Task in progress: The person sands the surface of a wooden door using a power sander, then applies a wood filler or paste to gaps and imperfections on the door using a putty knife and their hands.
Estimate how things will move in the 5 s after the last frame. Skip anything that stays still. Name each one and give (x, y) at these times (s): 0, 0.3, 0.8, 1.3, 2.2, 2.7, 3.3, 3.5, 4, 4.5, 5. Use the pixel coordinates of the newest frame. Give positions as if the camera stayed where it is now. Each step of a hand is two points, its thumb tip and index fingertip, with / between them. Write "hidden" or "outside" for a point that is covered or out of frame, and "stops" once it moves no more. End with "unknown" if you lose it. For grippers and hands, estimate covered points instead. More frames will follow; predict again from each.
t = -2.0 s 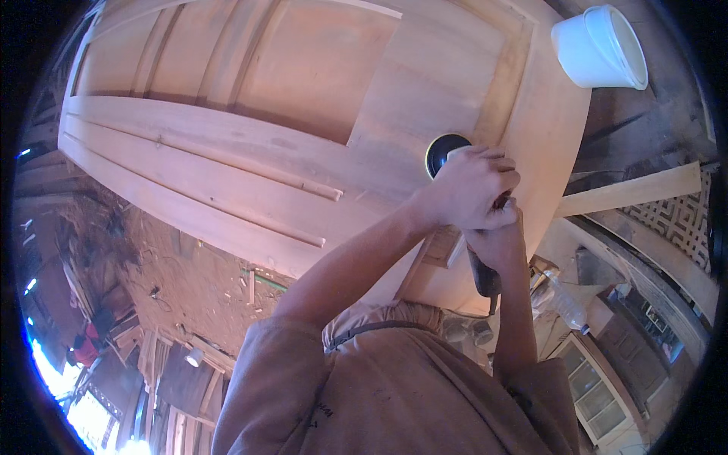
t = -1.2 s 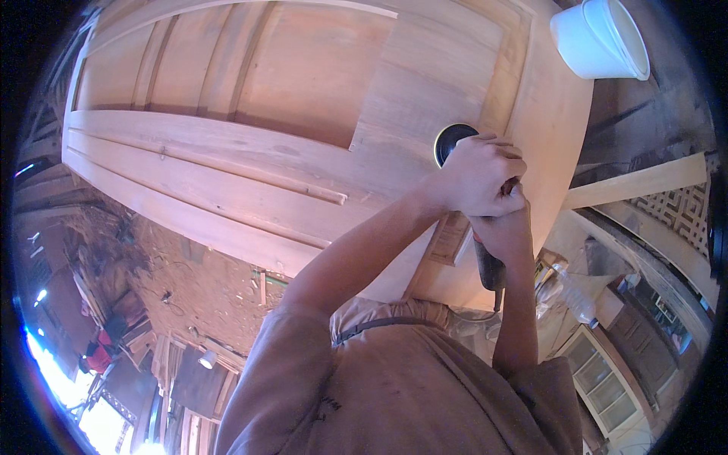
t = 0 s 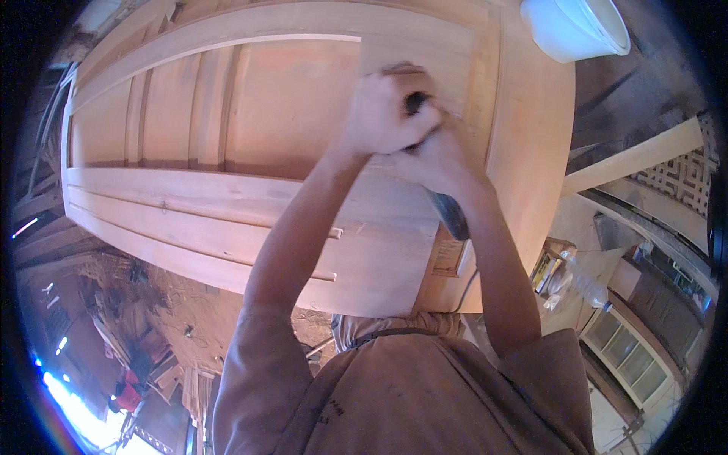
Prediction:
red and black power sander: (423, 157) (425, 146) (472, 142) (399, 97) (381, 72) (484, 89) (409, 76) (461, 118) (421, 159) (427, 215) (453, 244)
left hand: (432, 108)/(423, 98) (438, 96)/(429, 90) (499, 88)/(491, 84) (413, 39)/(407, 41) (393, 14)/(401, 20) (512, 41)/(501, 40) (420, 17)/(414, 22) (484, 63)/(474, 62) (438, 112)/(425, 110) (445, 180)/(437, 169) (475, 227)/(474, 213)
right hand: (385, 144)/(408, 114) (398, 135)/(418, 111) (447, 115)/(465, 98) (372, 78)/(395, 62) (355, 60)/(381, 49) (466, 58)/(479, 64) (383, 63)/(405, 62) (436, 96)/(451, 93) (402, 142)/(415, 134) (409, 198)/(416, 176) (437, 240)/(451, 223)

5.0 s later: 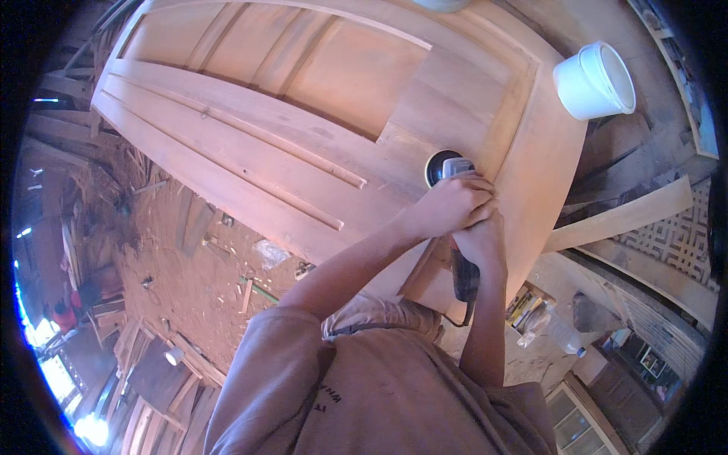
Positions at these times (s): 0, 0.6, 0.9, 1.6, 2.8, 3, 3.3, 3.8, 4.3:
red and black power sander: (462, 225) (422, 233) (465, 275) (405, 374) (496, 247) (505, 224) (505, 214) (465, 254) (414, 301)
left hand: (487, 208)/(487, 198) (445, 209)/(445, 201) (478, 310)/(487, 283) (371, 398)/(381, 363) (526, 247)/(513, 232) (534, 212)/(521, 199) (529, 195)/(513, 187) (491, 254)/(474, 241) (439, 300)/(429, 293)
right hand: (448, 219)/(462, 211) (406, 225)/(418, 215) (462, 268)/(477, 252) (432, 382)/(416, 355) (497, 259)/(502, 230) (504, 240)/(509, 211) (507, 227)/(509, 195) (470, 279)/(475, 247) (425, 316)/(428, 290)

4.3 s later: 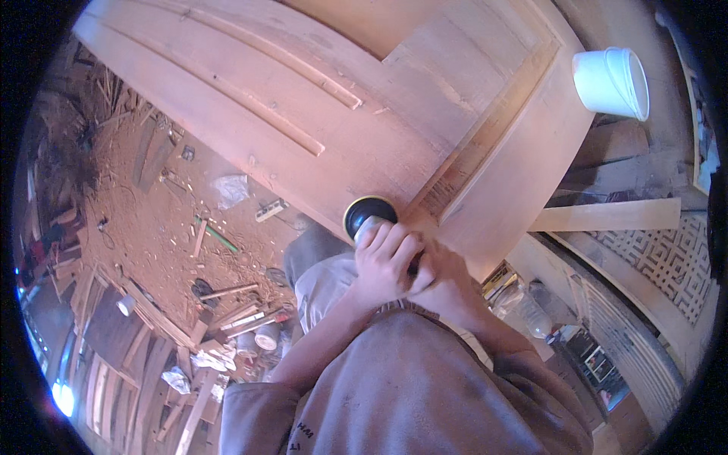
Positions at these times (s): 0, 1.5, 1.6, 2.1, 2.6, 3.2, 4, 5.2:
red and black power sander: (396, 256) (594, 122) (586, 144) (473, 263) (464, 350) (522, 373) (529, 285) (524, 194)
left hand: (428, 257)/(418, 247) (510, 19)/(496, 39) (412, 84)/(417, 107) (400, 314)/(404, 278) (409, 376)/(433, 344) (419, 367)/(431, 345) (488, 315)/(489, 289) (439, 78)/(442, 32)
right hand: (404, 275)/(412, 244) (604, 97)/(599, 93) (604, 126)/(596, 122) (486, 251)/(491, 235) (445, 377)/(486, 366) (542, 383)/(547, 365) (543, 310)/(539, 265) (513, 186)/(542, 196)

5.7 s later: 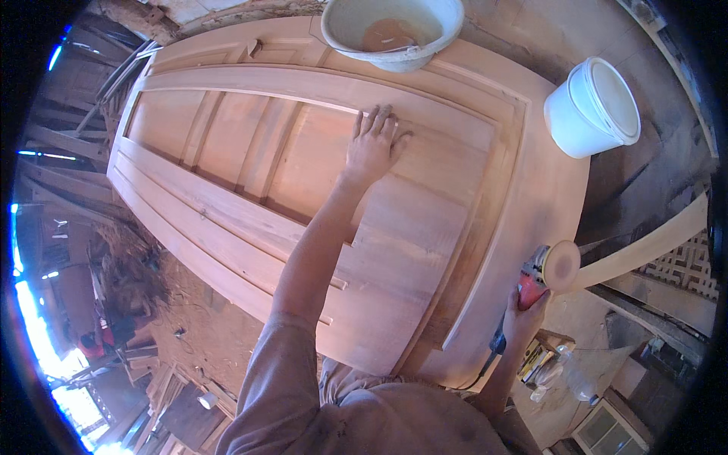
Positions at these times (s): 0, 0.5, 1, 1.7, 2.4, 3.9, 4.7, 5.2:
putty knife: hidden hidden hidden hidden hidden (480, 382) (481, 387) (454, 430)
left hand: (407, 140)/(394, 115) (411, 146)/(397, 119) (310, 322)/(296, 295) (302, 375)/(301, 355) (313, 372)/(316, 356) (337, 317)/(327, 299) (337, 306)/(330, 295) (340, 312)/(333, 303)
right hand: (515, 290)/(549, 286) (516, 288)/(548, 285) (490, 326)/(521, 320) (458, 384)/(476, 384) (447, 402)/(458, 398) (479, 392)/(463, 392) (483, 390)/(466, 387) (454, 425)/(449, 426)

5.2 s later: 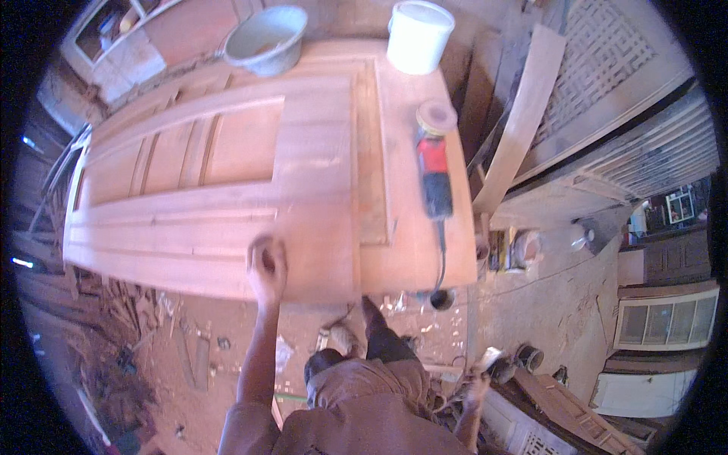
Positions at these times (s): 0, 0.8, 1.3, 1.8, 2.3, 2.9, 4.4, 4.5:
white bucket lid: (424, 15) (418, 13) (423, 11) (444, 17) (413, 75) (409, 98) stops
putty knife: (481, 370) (411, 32) (407, 26) (485, 6) (396, 66) (465, 70) (429, 20) (431, 21)
left hand: (279, 245)/(272, 241) (281, 262)/(272, 255) (279, 263)/(271, 258) (278, 263)/(271, 261) (276, 263)/(270, 261) (279, 264)/(272, 262) stops
right hand: (477, 365)/(472, 369) (425, 35)/(422, 29) (424, 17)/(426, 16) (476, 20)/(476, 18) (405, 70)/(405, 62) (471, 79)/(468, 70) (433, 20)/(434, 24) (433, 21)/(434, 25)

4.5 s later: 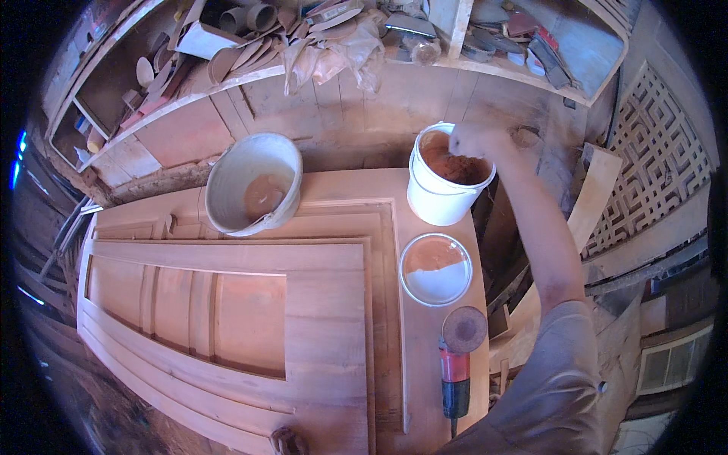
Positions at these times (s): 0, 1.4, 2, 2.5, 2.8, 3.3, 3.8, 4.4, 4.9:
putty knife: (460, 147) (474, 153) (471, 147) (464, 152) (457, 162) (461, 144) (459, 146) (468, 144) (469, 167)
right hand: (462, 149)/(462, 152) (472, 155)/(480, 163) (472, 152)/(481, 147) (472, 163)/(470, 150) (470, 172)/(460, 160) (453, 155)/(455, 147) (464, 157)/(469, 157) (476, 158)/(484, 148) (470, 148)/(459, 147)

